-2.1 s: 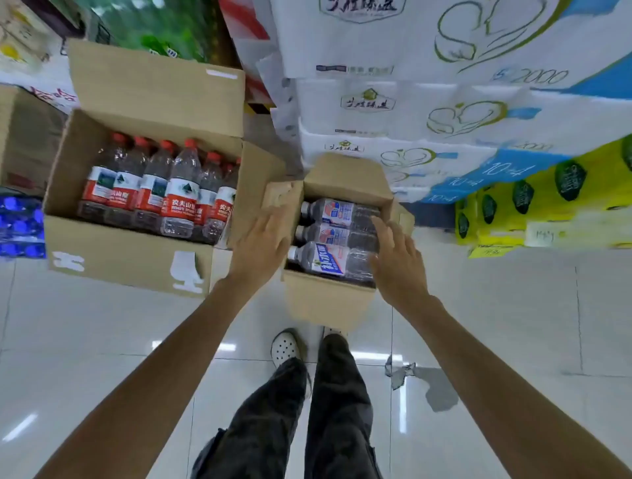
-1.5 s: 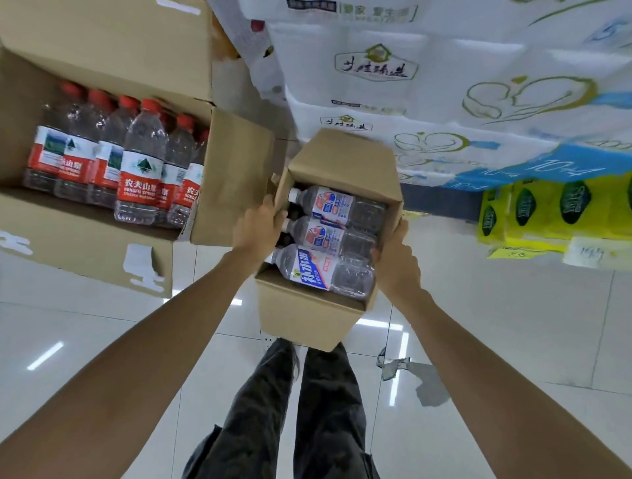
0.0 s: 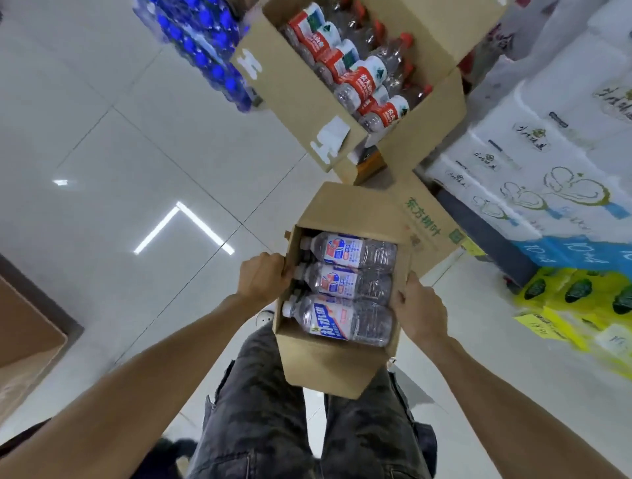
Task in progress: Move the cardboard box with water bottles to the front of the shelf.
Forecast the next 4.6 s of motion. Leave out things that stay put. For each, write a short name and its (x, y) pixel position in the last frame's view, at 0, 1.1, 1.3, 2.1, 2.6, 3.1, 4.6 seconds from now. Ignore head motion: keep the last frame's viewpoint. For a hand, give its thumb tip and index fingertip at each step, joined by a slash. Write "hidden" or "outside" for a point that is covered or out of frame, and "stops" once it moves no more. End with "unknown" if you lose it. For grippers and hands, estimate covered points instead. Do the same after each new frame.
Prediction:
small open cardboard box: (344, 289) outside outside outside outside outside outside
left hand: (291, 261)/(276, 275) outside outside outside outside outside outside
right hand: (401, 289)/(407, 285) outside outside outside outside outside outside

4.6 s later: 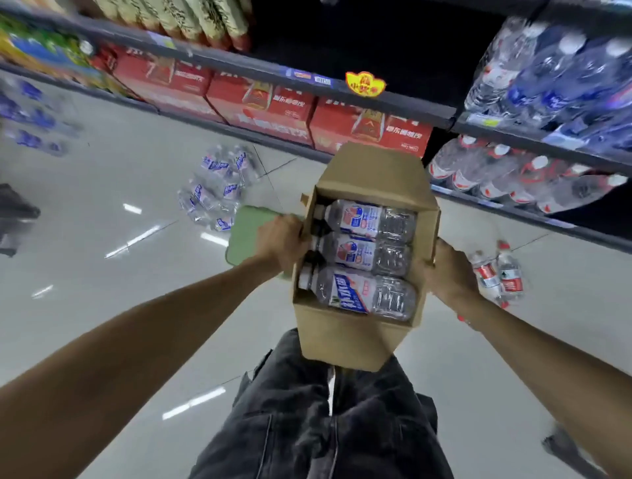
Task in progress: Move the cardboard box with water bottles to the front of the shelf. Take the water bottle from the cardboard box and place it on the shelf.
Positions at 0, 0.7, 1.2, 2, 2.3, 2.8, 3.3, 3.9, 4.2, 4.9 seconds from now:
small open cardboard box: (365, 259) (419, 235) (408, 237) (362, 212) (363, 210) (369, 208) (370, 201) stops
blue-label water bottle: (358, 292) (358, 292) (358, 292) (358, 292) (358, 292) (358, 292) (358, 292) (360, 202) (367, 200) (363, 173)
left hand: (304, 227)/(291, 237) (403, 167)/(387, 169) (412, 179)/(400, 174) (373, 168)/(364, 161) (373, 171)/(367, 162) (381, 171)/(372, 161) (373, 179)/(378, 180) (357, 180)/(374, 186) (367, 177)/(385, 185) (368, 170)/(373, 164)
right hand: (422, 257)/(428, 255) (477, 254)/(484, 263) (443, 265)/(444, 277) (381, 231)/(378, 238) (377, 233)/(376, 235) (378, 224)/(377, 227) (376, 199)/(386, 195) (371, 199)/(380, 192) (381, 199)/(391, 197) (380, 196)/(385, 189)

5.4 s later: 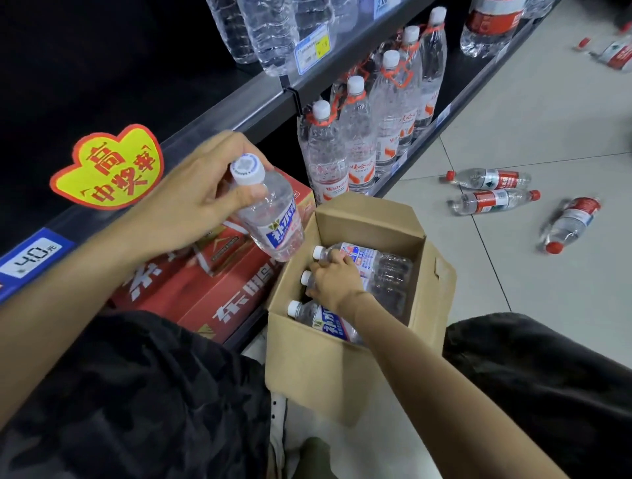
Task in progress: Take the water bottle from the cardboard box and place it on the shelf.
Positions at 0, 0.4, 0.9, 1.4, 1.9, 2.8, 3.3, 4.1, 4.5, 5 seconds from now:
blue-label water bottle: (270, 210) (268, 217) (222, 213) (230, 204) (25, 69) outside outside outside outside outside
blue-label water bottle: (365, 264) (364, 264) (347, 274) (338, 283) (272, 86) (11, 63) (10, 91) (8, 81) outside outside
left hand: (266, 183)/(267, 167) (264, 190)/(266, 173) (229, 179)/(228, 163) (244, 158)/(237, 148) outside outside outside outside outside outside
right hand: (309, 288)/(316, 267) (311, 281)/(319, 270) (297, 257)/(308, 246) (328, 245)/(343, 232) outside outside outside outside outside outside

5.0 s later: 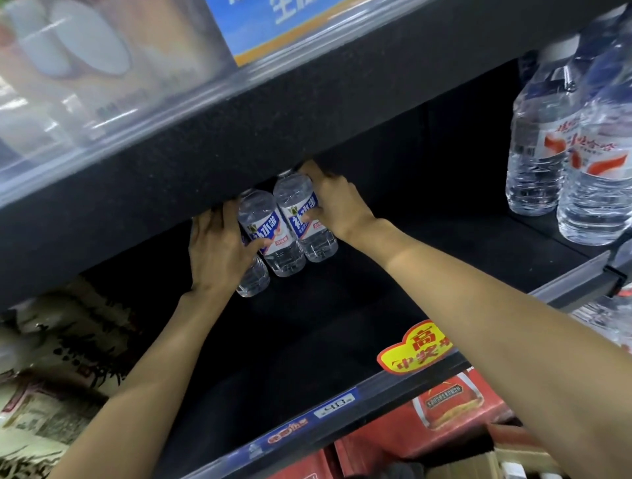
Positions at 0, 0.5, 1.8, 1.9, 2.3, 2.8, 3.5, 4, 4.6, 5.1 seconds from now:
blue-label water bottle: (513, 471) (513, 471) (513, 471) (513, 471) (513, 471) outside outside outside outside (567, 270)
left hand: (266, 246)/(230, 209) (260, 248)/(224, 208) outside outside outside outside outside outside outside outside
right hand: (306, 218)/(303, 174) (302, 220)/(299, 179) outside outside outside outside outside outside outside outside

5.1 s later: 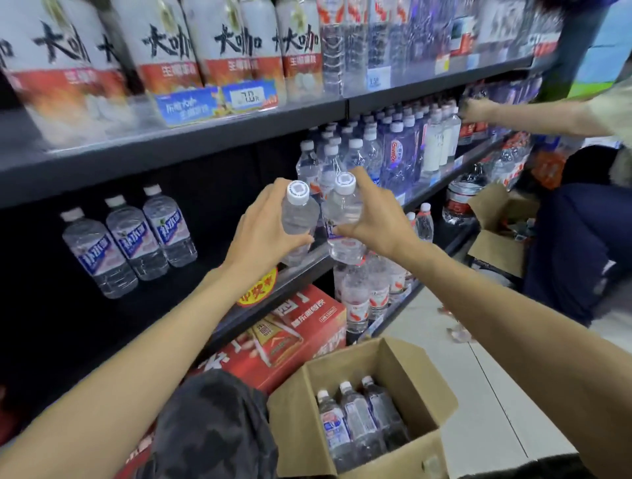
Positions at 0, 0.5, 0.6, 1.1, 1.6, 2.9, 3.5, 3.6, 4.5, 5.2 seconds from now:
blue-label water bottle: (298, 222) (240, 224) (233, 234) (222, 230) (215, 222) (200, 222) (200, 210) stops
blue-label water bottle: (346, 219) (281, 211) (274, 218) (257, 218) (245, 210) (225, 205) stops
blue-label water bottle: (336, 430) (336, 430) (336, 430) (336, 430) (336, 430) (336, 430) (336, 430) (336, 430) (334, 455) (334, 462)
blue-label water bottle: (360, 422) (360, 422) (360, 422) (360, 422) (360, 422) (360, 422) (360, 422) (360, 422) (360, 422) (365, 436)
left hand: (315, 240)/(300, 200) (253, 231)/(233, 197) (248, 234)/(225, 205) (238, 220)/(207, 199) (215, 215)/(206, 177) (204, 209)/(198, 176) (306, 241)/(306, 215) (327, 263)/(325, 238) (341, 419)/(339, 398) (327, 431)/(330, 407)
right hand: (332, 231)/(347, 182) (273, 224)/(277, 185) (266, 229)/(271, 193) (247, 218)/(256, 186) (239, 211)/(242, 180) (231, 215)/(234, 182) (328, 249)/(328, 228) (345, 272)/(346, 251) (361, 399)/(360, 384) (341, 410)/(355, 394)

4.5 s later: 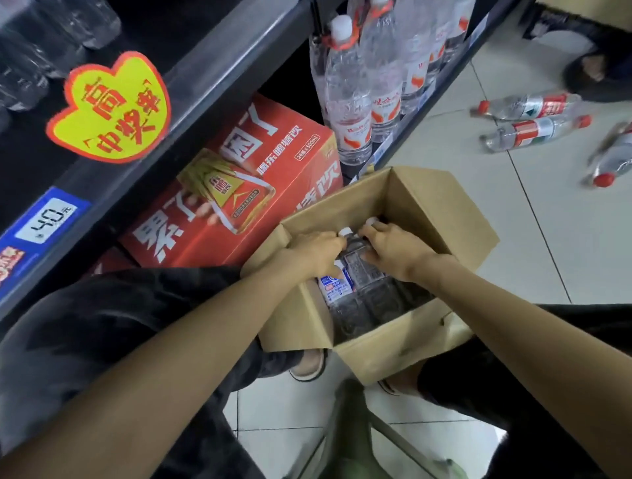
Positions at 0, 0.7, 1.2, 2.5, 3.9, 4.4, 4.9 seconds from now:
blue-label water bottle: (341, 294) (342, 296) (337, 293) (298, 187) outside outside outside
blue-label water bottle: (369, 277) (372, 280) (371, 272) (369, 156) outside outside outside
left hand: (339, 275)/(336, 251) (326, 285)/(329, 258) (336, 278)/(332, 246) (281, 234)/(272, 140) outside outside outside
right hand: (363, 251)/(362, 233) (340, 262)/(358, 240) (353, 268)/(361, 230) (357, 186)/(344, 92) outside outside outside

